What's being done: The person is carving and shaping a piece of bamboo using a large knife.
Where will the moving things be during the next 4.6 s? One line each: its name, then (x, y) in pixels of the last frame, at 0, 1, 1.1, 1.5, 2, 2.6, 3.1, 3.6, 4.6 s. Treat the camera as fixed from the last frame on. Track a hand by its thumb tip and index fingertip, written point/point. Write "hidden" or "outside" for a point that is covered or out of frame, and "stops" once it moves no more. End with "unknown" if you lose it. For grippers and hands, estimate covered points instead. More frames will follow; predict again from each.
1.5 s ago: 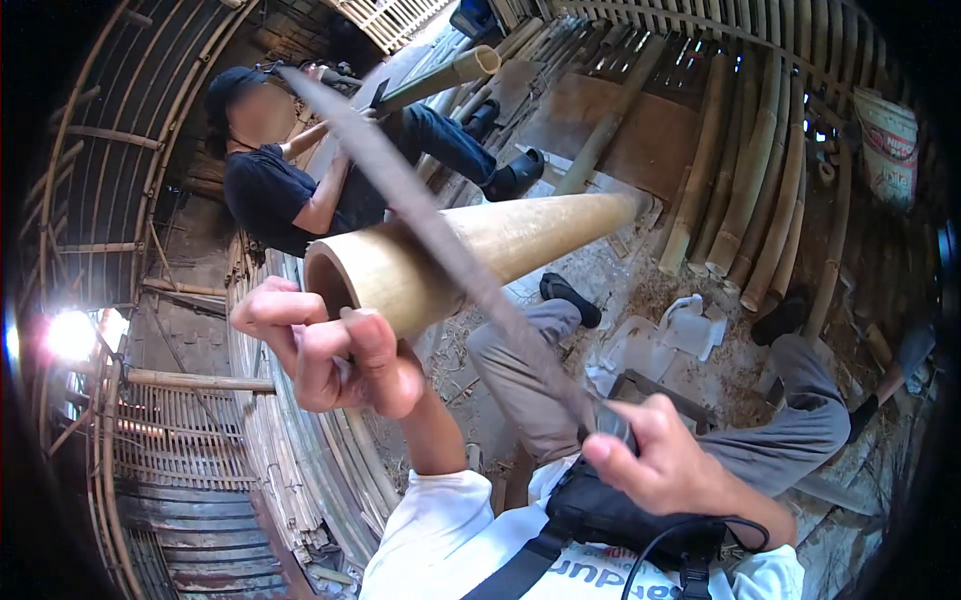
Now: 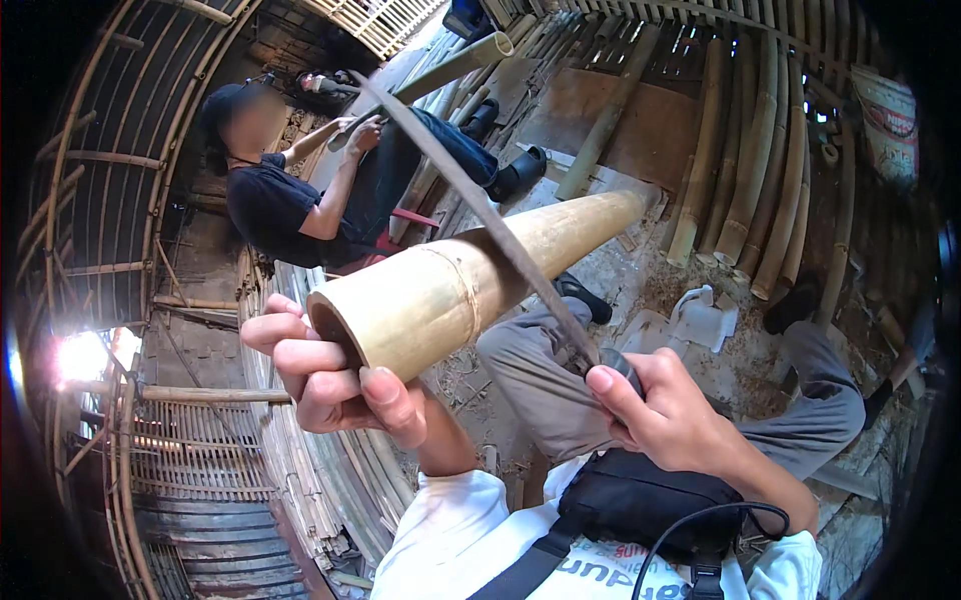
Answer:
pale split bamboo pole: (488, 273) (455, 257) (451, 256) (441, 261) (461, 266) (472, 289) (443, 242) (461, 257) (466, 280)
large knife with dark handle: (503, 240) (517, 254) (525, 250) (421, 313) (430, 309) (477, 288) (501, 266) (409, 343) (422, 309)
left hand: (390, 380)/(367, 383) (355, 357)/(334, 303) (348, 335)/(331, 284) (301, 299)/(328, 318) (350, 352)/(342, 381) (405, 405)/(371, 416) (299, 293)/(311, 264) (345, 355)/(340, 340) (357, 378)/(356, 391)
right hand: (587, 394)/(613, 428) (602, 414)/(632, 440) (607, 393)/(635, 432) (561, 463)/(592, 452) (567, 456)/(600, 454) (608, 428)/(635, 446) (611, 423)/(639, 424) (561, 477)/(594, 442) (548, 451)/(580, 453)

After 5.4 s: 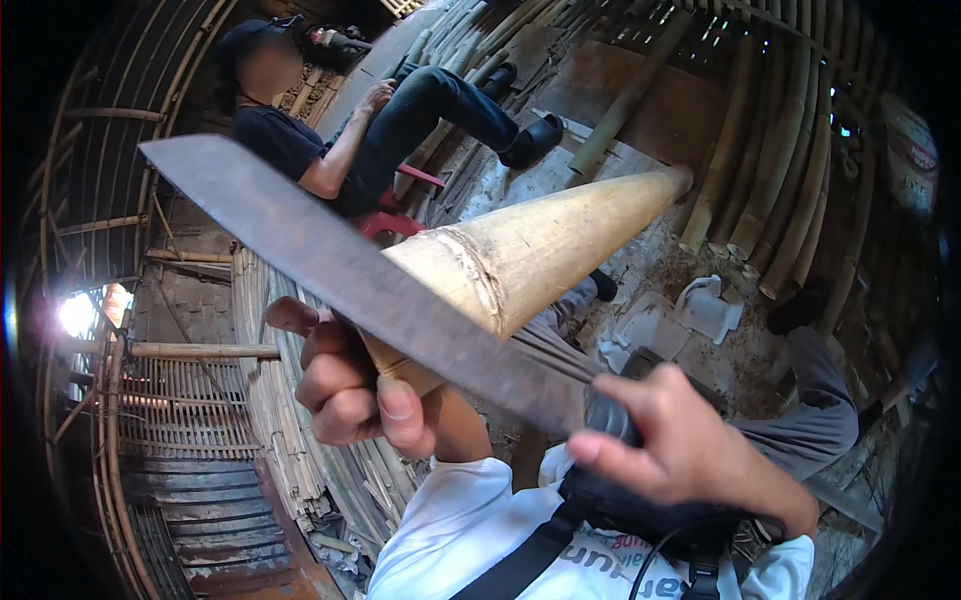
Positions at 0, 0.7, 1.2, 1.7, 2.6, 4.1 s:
pale split bamboo pole: (522, 255) (529, 240) (507, 236) (520, 239) (455, 287) (506, 290)
large knife with dark handle: (398, 312) (471, 272) (503, 211) (426, 299) (541, 276) (492, 269)
left hand: (407, 402)/(380, 391) (403, 412)/(386, 377) (358, 309)/(372, 321) (371, 375)/(369, 371) (348, 336)/(356, 363) (399, 419)/(400, 402)
right hand: (570, 428)/(607, 428) (602, 438)/(622, 439) (604, 372)/(616, 411) (583, 451)/(607, 442) (651, 439)/(667, 400) (580, 415)/(604, 415)

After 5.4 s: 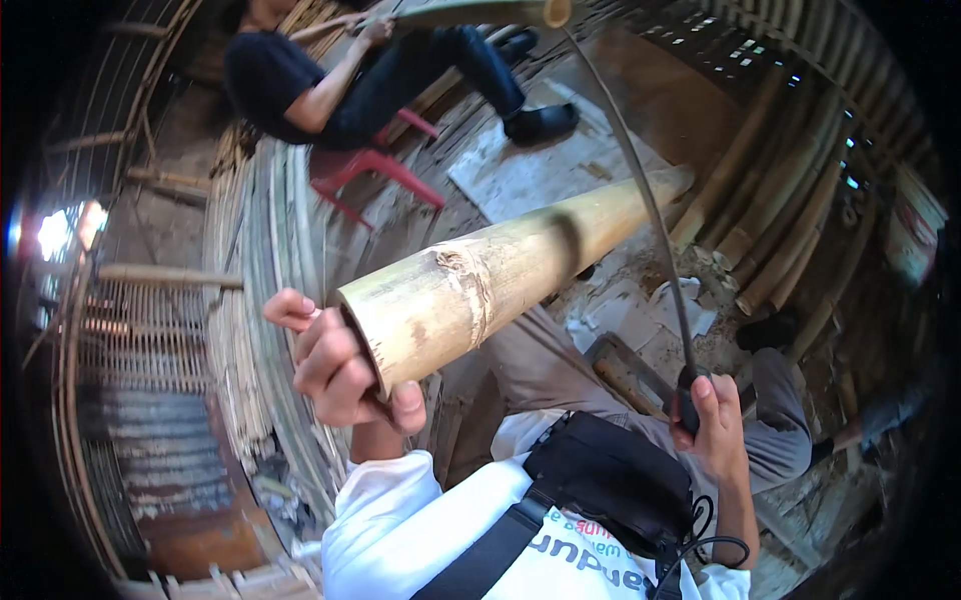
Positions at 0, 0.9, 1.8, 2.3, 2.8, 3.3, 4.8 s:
pale split bamboo pole: (521, 262) (463, 297) (586, 225) (609, 198) (590, 197) (588, 199) (601, 193)
large knife with dark handle: (653, 217) (636, 267) (696, 239) (531, 264) (547, 218) (567, 211) (542, 226)
left hand: (411, 378)/(379, 373) (398, 390)/(391, 409) (570, 328)/(538, 342) (547, 293)/(528, 295) (507, 299)/(497, 274) (511, 307)/(506, 287) (528, 264)/(510, 273)
right hand: (697, 376)/(685, 422) (663, 273)/(668, 313) (731, 369)/(708, 406) (619, 424)/(637, 417) (613, 335)/(631, 365) (623, 323)/(646, 369) (619, 357)/(621, 367)

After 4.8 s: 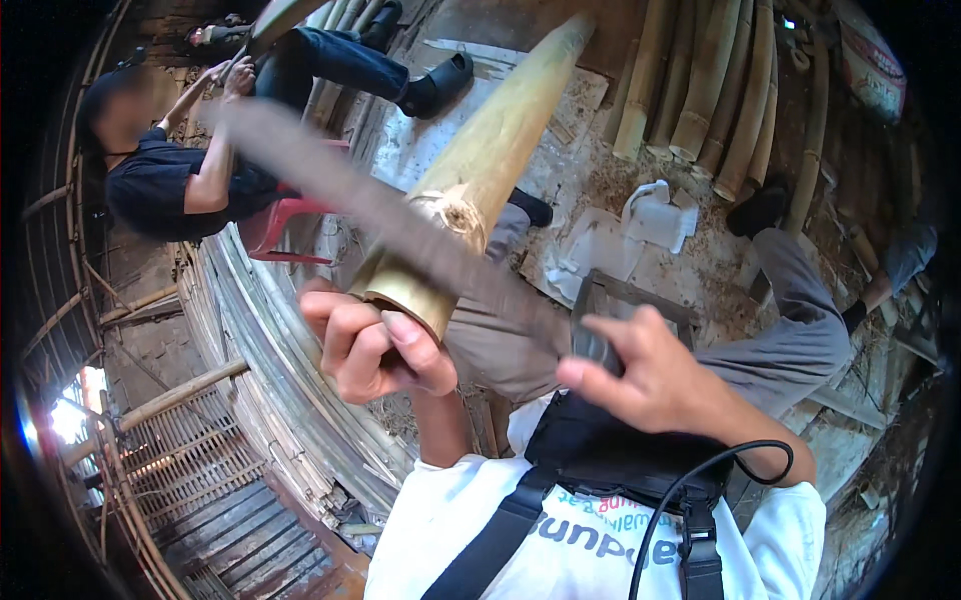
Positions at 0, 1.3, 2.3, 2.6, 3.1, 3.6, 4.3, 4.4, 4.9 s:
pale split bamboo pole: (468, 180) (447, 181) (455, 150) (424, 136) (424, 143) (433, 145) (449, 144) (452, 145) (450, 171)
large knife with dark handle: (423, 247) (484, 136) (587, 163) (451, 226) (432, 208) (413, 246) (469, 186) (410, 252) (496, 162)
left hand: (409, 321)/(401, 333) (364, 286)/(388, 314) (427, 270)/(409, 283) (395, 266)/(377, 259) (413, 251)/(395, 250) (391, 264)/(393, 282) (426, 284)/(415, 310) (400, 306)/(400, 328) (410, 321)/(407, 352)
right hand: (569, 375)/(589, 363) (532, 249)/(564, 281) (663, 294)/(681, 330) (595, 366)/(624, 353) (572, 346)/(605, 341) (550, 322)/(599, 328) (591, 350)/(619, 352) (592, 379)/(620, 370) (615, 319)/(639, 345)

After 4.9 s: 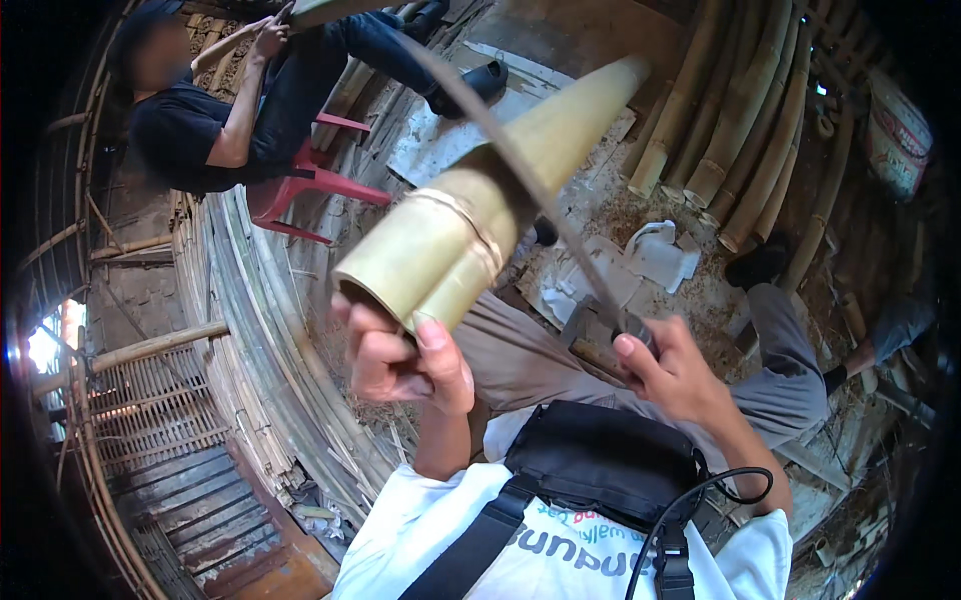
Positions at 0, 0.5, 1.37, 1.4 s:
pale split bamboo pole: (495, 183) (489, 184) (470, 202) (469, 201)
large knife with dark handle: (529, 180) (426, 234) (408, 214) (407, 218)
left hand: (433, 318)/(421, 347) (377, 294)/(409, 337) (375, 289)/(408, 328) (371, 285)/(404, 325)
right hand: (615, 347)/(631, 374) (550, 394)/(575, 388) (513, 342)/(544, 347) (511, 347)/(543, 351)

